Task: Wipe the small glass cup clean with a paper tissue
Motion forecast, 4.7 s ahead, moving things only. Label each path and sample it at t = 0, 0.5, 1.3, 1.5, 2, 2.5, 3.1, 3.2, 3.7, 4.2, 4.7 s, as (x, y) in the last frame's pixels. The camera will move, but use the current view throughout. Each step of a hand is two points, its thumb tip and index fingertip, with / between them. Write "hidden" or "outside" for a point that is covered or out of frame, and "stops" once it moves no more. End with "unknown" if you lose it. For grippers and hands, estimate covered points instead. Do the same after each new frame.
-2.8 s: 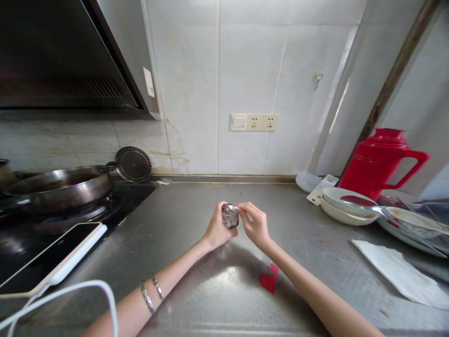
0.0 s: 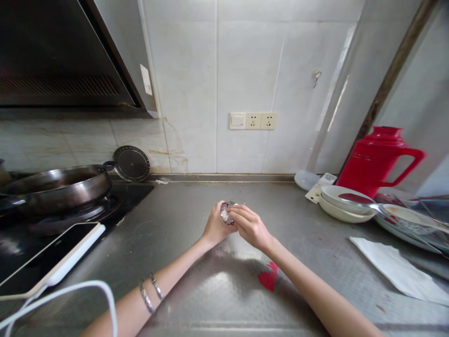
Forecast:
small folded white paper tissue: (225, 215) (227, 212) (229, 205) (233, 201) (231, 204) (231, 203) (233, 204) (235, 203) (234, 204) (227, 212) (227, 210)
left hand: (237, 227)/(227, 204) (238, 227)/(229, 205) (243, 222)/(233, 208) (242, 223)/(233, 208) (238, 216)/(231, 208) (238, 217)/(229, 208) (240, 221)/(231, 212) (240, 221)/(232, 212) (241, 222)/(233, 215) (239, 221)/(235, 219) (240, 223)/(236, 221)
right hand: (236, 217)/(224, 217) (237, 219)/(226, 217) (239, 212)/(231, 209) (240, 206)/(234, 205) (239, 211)/(231, 207) (239, 210)/(231, 207) (239, 208)/(232, 207) (240, 207)/(234, 206) (242, 208)/(233, 207) (239, 215)/(227, 212) (237, 213)/(227, 211)

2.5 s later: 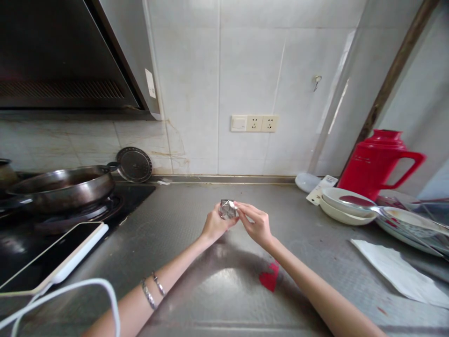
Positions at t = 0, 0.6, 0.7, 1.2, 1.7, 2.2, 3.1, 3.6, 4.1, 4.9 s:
small glass cup: (227, 210) (230, 213) (232, 213) (233, 214) (230, 215) (232, 218) (231, 211) (232, 211) (233, 212) (231, 214)
small folded white paper tissue: (232, 204) (235, 205) (237, 204) (235, 205) (229, 213) (228, 211) (234, 201) (234, 200) (236, 202) (237, 205)
left hand: (239, 218)/(231, 209) (241, 222)/(233, 213) (242, 222)/(233, 213) (242, 223)/(234, 216) (240, 222)/(236, 220) (241, 224)/(237, 222) (238, 214)/(235, 217) (240, 219)/(240, 218) (240, 236)/(227, 197) (241, 228)/(231, 207)
right hand: (240, 211)/(232, 208) (240, 209)/(234, 208) (241, 208)/(235, 207) (244, 209)/(235, 208) (240, 216)/(229, 213) (239, 213)/(229, 211) (236, 218)/(230, 202) (230, 229)/(232, 198) (230, 219)/(229, 206) (240, 206)/(234, 207)

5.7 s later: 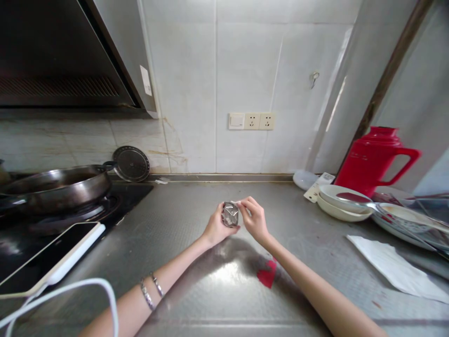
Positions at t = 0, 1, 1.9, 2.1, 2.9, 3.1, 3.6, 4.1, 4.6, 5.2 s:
small folded white paper tissue: (236, 203) (231, 209) (234, 205) (230, 206) (230, 204) (231, 204) (233, 203) (230, 205) (228, 207) (236, 203)
left hand: (240, 229)/(230, 206) (241, 233)/(235, 209) (242, 231)/(233, 208) (241, 228)/(231, 208) (241, 226)/(232, 208) (242, 224)/(233, 208) (240, 218)/(234, 210) (240, 219)/(233, 209) (238, 227)/(231, 210) (240, 221)/(235, 215)
right hand: (240, 204)/(235, 209) (234, 212)/(227, 216) (238, 204)/(233, 208) (236, 209)/(230, 211) (238, 208)/(231, 209) (239, 209)/(231, 209) (240, 209)/(232, 207) (239, 211)/(229, 210) (235, 212)/(227, 212) (237, 203)/(232, 207)

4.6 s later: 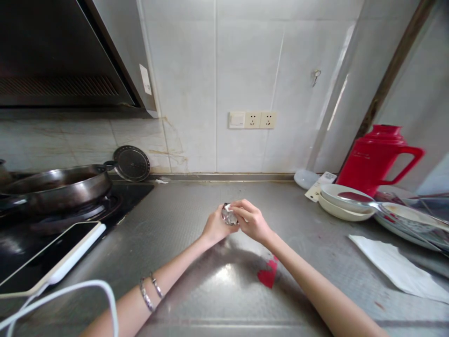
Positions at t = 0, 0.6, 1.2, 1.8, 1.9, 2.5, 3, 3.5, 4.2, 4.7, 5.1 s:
small glass cup: (229, 214) (229, 212) (229, 213) (226, 214) (225, 213) (222, 213) (219, 210) (221, 211) (223, 212) (225, 214) (225, 216)
small folded white paper tissue: (228, 207) (236, 202) (230, 202) (221, 213) (221, 212) (219, 216) (223, 214) (221, 206) (234, 201) (229, 202) (223, 210)
left hand: (239, 226)/(232, 210) (240, 221)/(235, 215) (225, 200)/(233, 211) (220, 203)/(230, 212) (220, 204)/(228, 212) (220, 206)/(227, 208) (217, 204)/(228, 205) unknown
right hand: (236, 211)/(227, 212) (237, 203)/(233, 207) (234, 207)/(227, 204) (226, 221)/(218, 212) (226, 222)/(218, 214) (226, 229)/(217, 221) (229, 228)/(220, 219) (233, 218)/(224, 208) (236, 202)/(229, 209) (234, 208)/(227, 204) (231, 218)/(222, 210)

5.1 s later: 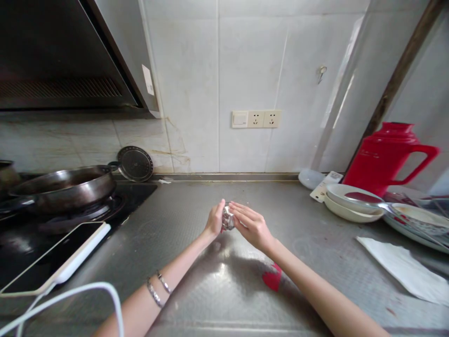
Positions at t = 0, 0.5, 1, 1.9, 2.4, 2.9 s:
small glass cup: (229, 217) (227, 212) (222, 211) (226, 215) (230, 216) (219, 209)
left hand: (224, 199)/(229, 218) (221, 201)/(234, 208) (218, 201)/(231, 205) (220, 200)/(233, 210) (224, 205)/(232, 218) (213, 201)/(226, 206)
right hand: (235, 219)/(226, 211) (230, 227)/(221, 213) (230, 228)/(222, 218) (237, 215)/(229, 208) (229, 227)/(219, 221) (231, 228)/(219, 225)

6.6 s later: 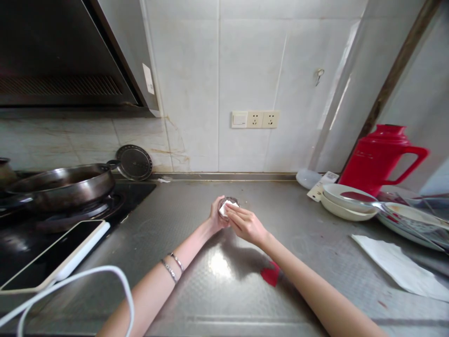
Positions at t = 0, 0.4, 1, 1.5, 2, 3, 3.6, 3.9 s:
small glass cup: hidden (226, 207) (230, 204) (235, 207) (236, 208) (236, 205) (228, 201) (233, 201)
small folded white paper tissue: (226, 209) (242, 194) (242, 199) (243, 203) (243, 202) (245, 197) (238, 199) (240, 194)
right hand: (231, 220)/(222, 218) (246, 199)/(241, 200) (246, 198)/(249, 202) (244, 196)/(245, 202) (239, 196)/(230, 198) (242, 192)/(234, 196) (238, 192)/(227, 194) (243, 192)/(235, 194)

